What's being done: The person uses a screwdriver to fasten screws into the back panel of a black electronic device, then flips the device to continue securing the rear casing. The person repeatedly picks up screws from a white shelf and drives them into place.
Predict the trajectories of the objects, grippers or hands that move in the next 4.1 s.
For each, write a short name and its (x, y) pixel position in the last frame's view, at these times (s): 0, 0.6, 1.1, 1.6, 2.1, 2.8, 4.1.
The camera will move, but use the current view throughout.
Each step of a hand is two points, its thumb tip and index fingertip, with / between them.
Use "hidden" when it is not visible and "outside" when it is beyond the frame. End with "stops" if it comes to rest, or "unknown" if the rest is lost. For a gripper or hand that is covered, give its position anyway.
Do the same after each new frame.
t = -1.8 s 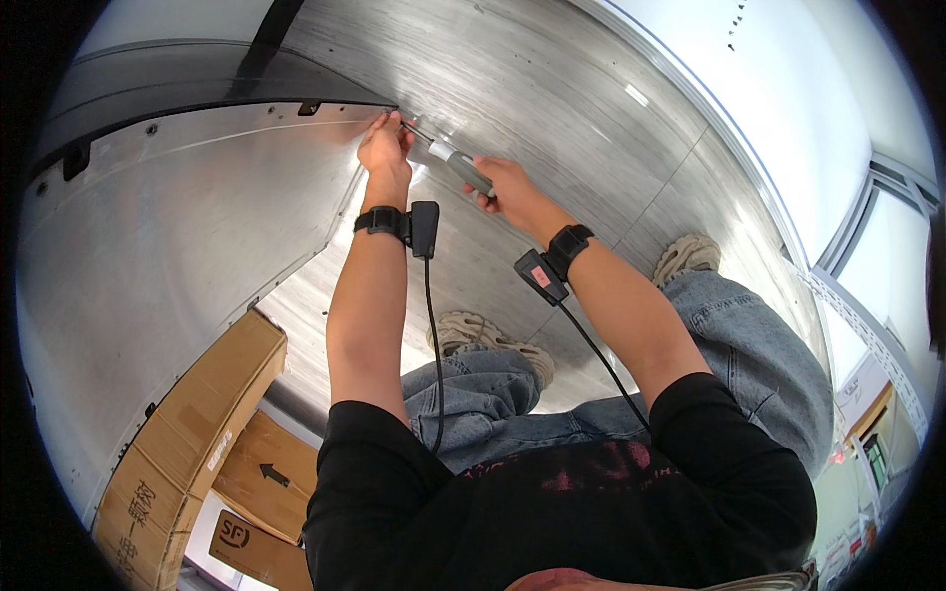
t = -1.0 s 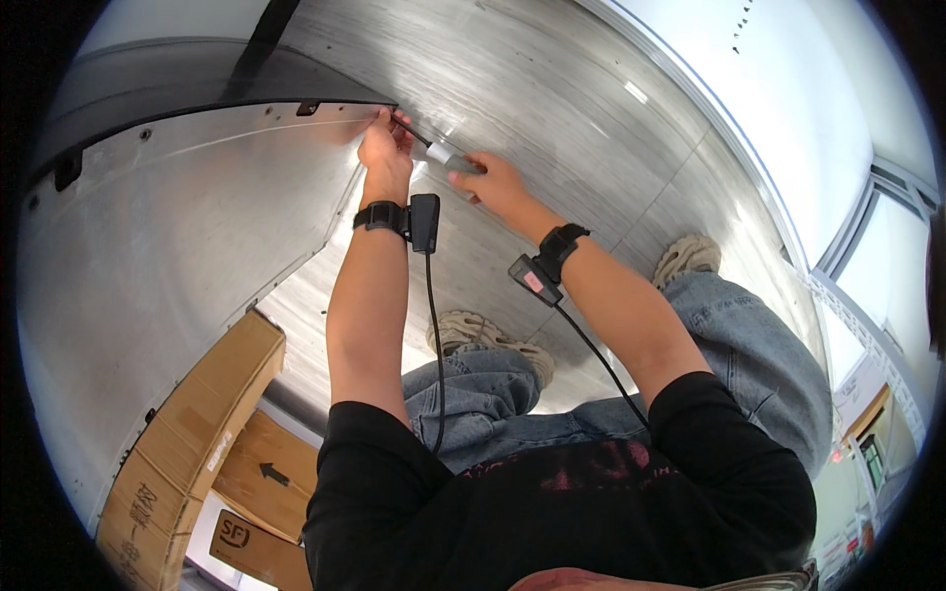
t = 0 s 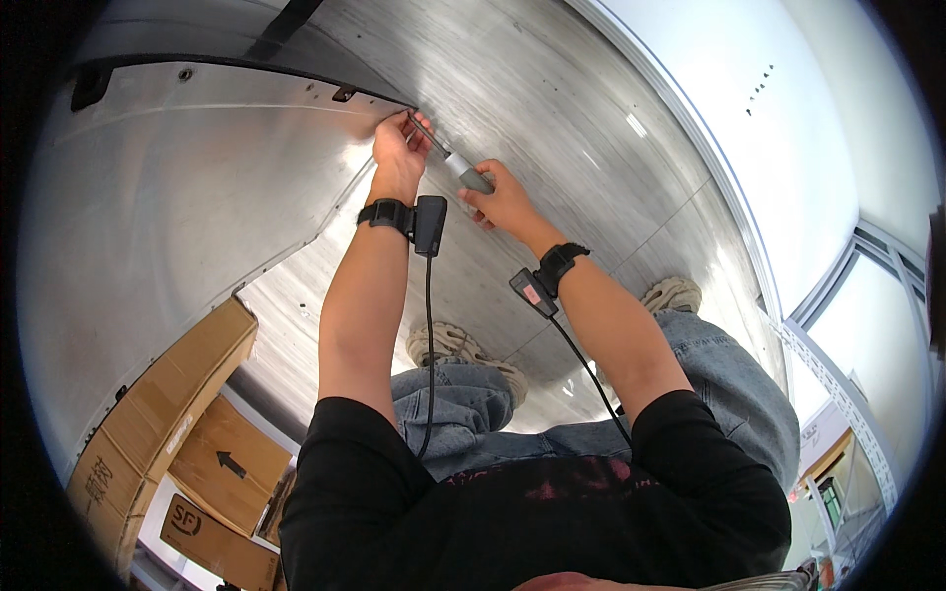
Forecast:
gray-handled screwdriver: (455, 163) (456, 164) (456, 165) (458, 168) (591, 155) (693, 214) (440, 204)
small dark screw: (408, 112) (408, 113) (407, 111) (412, 117) (571, 76) (745, 116) (749, 121)
left hand: (404, 113)/(413, 111) (404, 114)/(414, 110) (405, 115)/(415, 110) (406, 115)/(415, 110) (555, 64)/(558, 68) (722, 108)/(722, 104) (397, 158)/(409, 151)
right hand: (463, 189)/(472, 180) (468, 187)/(473, 176) (463, 194)/(476, 184) (477, 185)/(480, 180) (617, 177)/(603, 175) (697, 242)/(686, 230) (467, 217)/(460, 226)

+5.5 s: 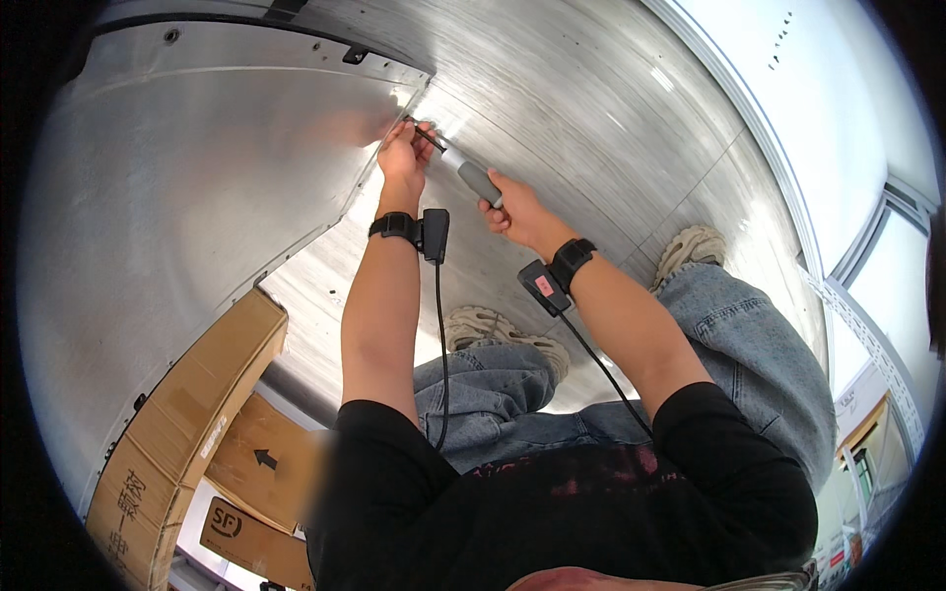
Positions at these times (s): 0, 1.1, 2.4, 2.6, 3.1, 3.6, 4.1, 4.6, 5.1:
right hand: (493, 171)/(483, 190) (480, 179)/(488, 171) (467, 186)/(478, 169) (470, 184)/(473, 177) (473, 183)/(474, 177) (469, 192)/(475, 169) (463, 187)/(464, 177) (468, 182)/(467, 178) (466, 190)/(470, 176)

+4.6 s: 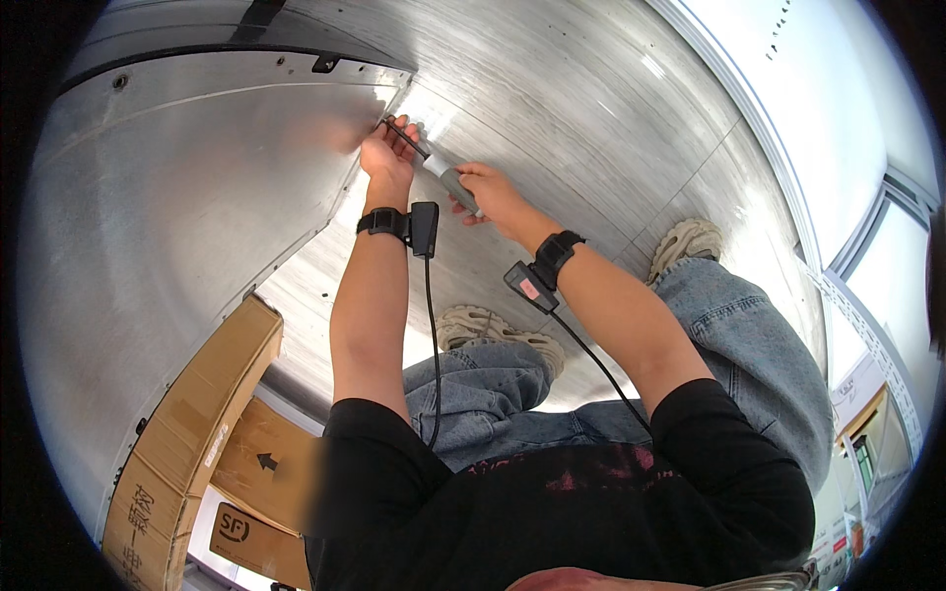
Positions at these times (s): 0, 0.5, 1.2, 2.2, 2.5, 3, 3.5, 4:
gray-handled screwdriver: (435, 164) (434, 166) (439, 169) (672, 160) (670, 159) (525, 147) (440, 210) (418, 208)
small dark screw: (384, 121) (383, 121) (388, 125) (779, 55) (827, 72) stops
left hand: (380, 128)/(393, 119) (380, 127)/(392, 120) (385, 124)/(395, 119) (717, 36)/(719, 29) (712, 33)/(717, 23) (461, 76)/(474, 71) (377, 162)/(388, 149) (364, 165)/(369, 152)
right hand: (454, 182)/(453, 176) (452, 189)/(456, 174) (456, 186)/(456, 178) (679, 189)/(671, 170) (677, 188)/(667, 168) (550, 170)/(533, 159) (469, 225)/(463, 218) (445, 222)/(438, 229)

